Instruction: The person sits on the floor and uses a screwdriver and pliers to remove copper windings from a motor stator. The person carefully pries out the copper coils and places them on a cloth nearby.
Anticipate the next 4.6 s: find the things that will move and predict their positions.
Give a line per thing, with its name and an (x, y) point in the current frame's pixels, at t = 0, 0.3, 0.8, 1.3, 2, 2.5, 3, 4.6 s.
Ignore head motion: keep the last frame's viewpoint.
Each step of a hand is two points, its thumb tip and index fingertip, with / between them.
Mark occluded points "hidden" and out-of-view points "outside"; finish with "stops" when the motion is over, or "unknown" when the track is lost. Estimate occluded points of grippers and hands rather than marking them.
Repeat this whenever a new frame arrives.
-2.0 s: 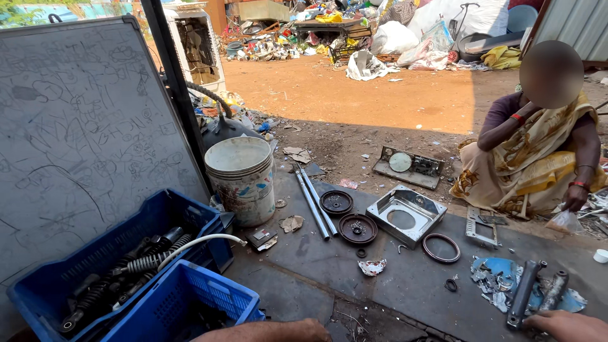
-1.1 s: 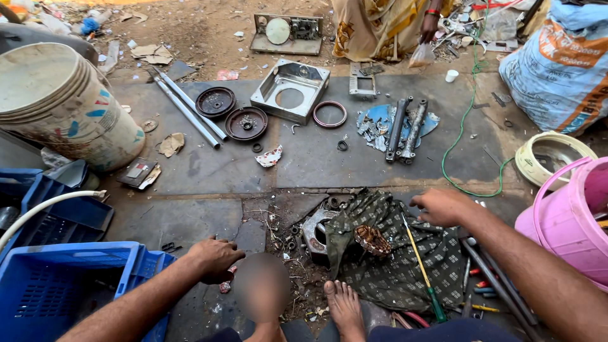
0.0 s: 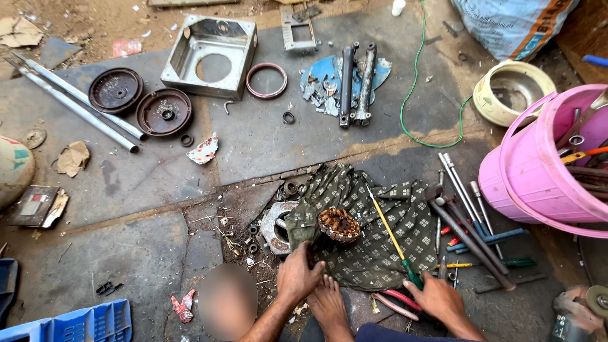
long yellow screwdriver with green handle: (394, 240) (392, 237) (439, 223) (479, 251) (445, 245) (421, 245) (430, 248) (400, 233)
round motor stator with copper windings: (339, 225) (339, 225) (339, 225) (339, 225) (339, 231) (340, 230) (340, 227) (328, 218)
dark green patterned cloth: (369, 228) (368, 228) (371, 239) (383, 226) stops
left hand: (323, 263)/(304, 242) (312, 272)/(298, 253) (317, 266)/(304, 257) (272, 251)/(263, 223) (345, 249)/(327, 205) (321, 245)/(325, 207) (318, 256)/(322, 212) (315, 226)/(318, 204)
right hand: (408, 281)/(423, 282) (403, 273)/(414, 268) (465, 244)/(475, 230) (479, 249)/(469, 221) (473, 266)/(456, 244) (446, 261)/(432, 244) (450, 263)/(444, 244) (440, 238)/(428, 228)

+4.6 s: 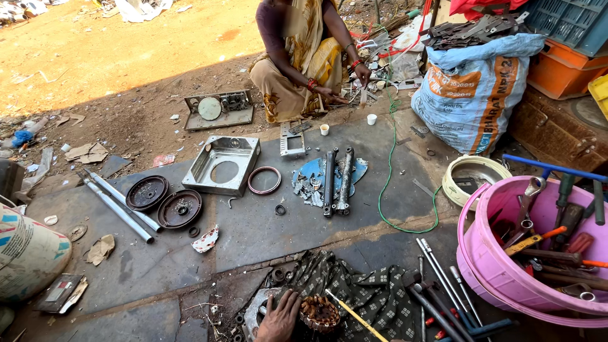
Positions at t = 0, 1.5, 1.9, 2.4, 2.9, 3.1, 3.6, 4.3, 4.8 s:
long yellow screwdriver with green handle: (371, 329) outside outside outside outside outside outside outside outside
round motor stator with copper windings: (319, 313) (330, 315) (328, 312) (328, 327) (327, 332) stops
left hand: (295, 320)/(300, 296) (338, 330)/(312, 297) (340, 326)/(314, 296) outside/(312, 301) outside/(314, 302) outside/(313, 303) outside/(312, 304) outside/(313, 306) outside/(310, 307)
right hand: (411, 335)/(402, 324) outside outside outside outside outside outside outside outside

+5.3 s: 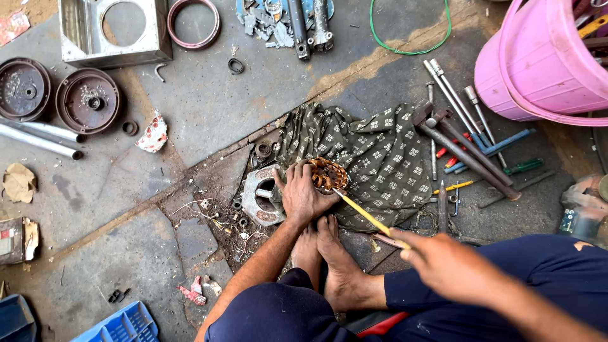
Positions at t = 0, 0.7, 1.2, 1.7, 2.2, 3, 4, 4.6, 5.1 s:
long yellow screwdriver with green handle: (382, 227) (383, 231) (363, 245) (386, 209) (395, 173) (408, 233) (399, 236) (397, 236) (374, 247)
left hand: (342, 197)/(307, 166) (345, 200)/(306, 153) (342, 202)/(329, 168) (342, 200)/(328, 168) (343, 200)/(328, 169) (347, 203)/(335, 164) (348, 198)/(331, 176) stops
right hand: (405, 254)/(394, 233) (407, 264)/(394, 237) (380, 280)/(369, 246) (398, 226)/(382, 206) (409, 174)/(399, 168) (434, 263)/(420, 232) (416, 264)/(408, 238) (415, 263)/(404, 235) (387, 284)/(384, 256)

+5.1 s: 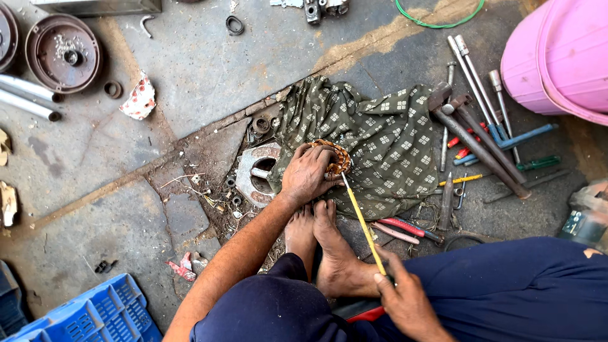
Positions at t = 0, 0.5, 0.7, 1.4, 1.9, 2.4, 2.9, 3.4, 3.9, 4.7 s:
long yellow screwdriver with green handle: (369, 237) (391, 220) (389, 213) (404, 172) (399, 165) (381, 135) (393, 134) (427, 214) (397, 232) (388, 227)
left hand: (343, 185)/(332, 158) (344, 194)/(334, 150) (335, 180)/(334, 150) (335, 174)/(333, 155) (329, 172)/(333, 155) (328, 170)/(332, 147) (329, 169)/(332, 150) (335, 163)/(345, 154) (309, 164)/(318, 129) (336, 175)/(319, 130)
right hand: (379, 276)/(377, 248) (416, 258)/(401, 222) (421, 249)/(401, 216) (421, 186)/(400, 171) (421, 173)/(397, 163) (399, 133)/(388, 129) (421, 133)/(412, 124) (457, 254)/(458, 229) (417, 265)/(414, 241) (406, 258)/(398, 233)

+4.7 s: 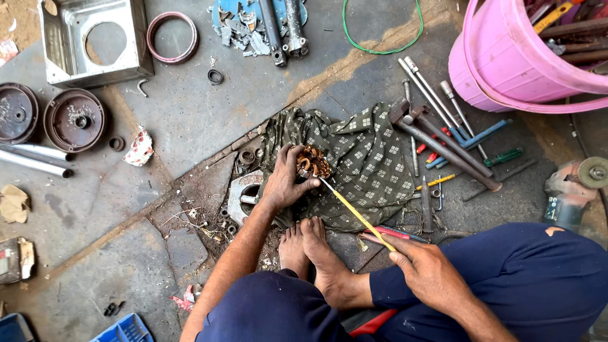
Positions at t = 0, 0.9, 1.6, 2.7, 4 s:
long yellow screwdriver with green handle: (371, 227) (346, 233) (373, 187) (381, 201) (366, 212)
left hand: (320, 186)/(300, 146) (316, 183)/(301, 153) (292, 173)/(301, 159) (292, 173)/(293, 146) (298, 175)/(294, 155)
right hand: (391, 255)/(382, 232) (355, 263)/(354, 240) (387, 206)/(378, 187) (402, 228)/(393, 205) (378, 240)/(374, 217)

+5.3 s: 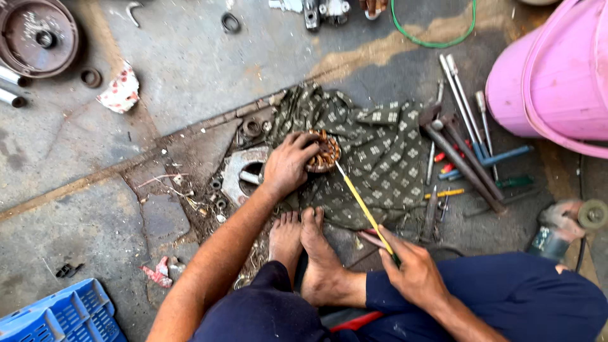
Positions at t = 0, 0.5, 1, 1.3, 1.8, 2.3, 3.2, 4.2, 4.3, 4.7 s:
long yellow screwdriver with green handle: (372, 221) (395, 195) (405, 174) (416, 151) (405, 151) (392, 148) (417, 200) (425, 163) (425, 160) (418, 169)
round motor stator with copper windings: (320, 152) (320, 151) (320, 149) (322, 148) (322, 153) (322, 153) (321, 159) (316, 128) (321, 130) (322, 164)
dark green patterned cloth: (361, 154) (361, 154) (361, 154) (361, 154) (361, 154) (361, 154) (361, 154) (365, 164) (364, 165) (357, 168)
left hand: (302, 166)/(319, 150) (303, 165)/(320, 150) (303, 165)/(318, 149) (307, 162)/(320, 147) (309, 164)/(323, 150) (310, 162)/(324, 152) (303, 175)/(308, 137) (323, 159)/(305, 94) (325, 162)/(311, 96) (318, 189)/(315, 131)
right hand: (382, 253)/(381, 224) (414, 223)/(395, 196) (420, 193)/(401, 170) (427, 162)/(407, 149) (422, 161)/(398, 148) (413, 151)/(391, 145) (444, 228)/(440, 207) (438, 190)/(435, 168) (439, 189)/(437, 168) (430, 193)/(427, 174)

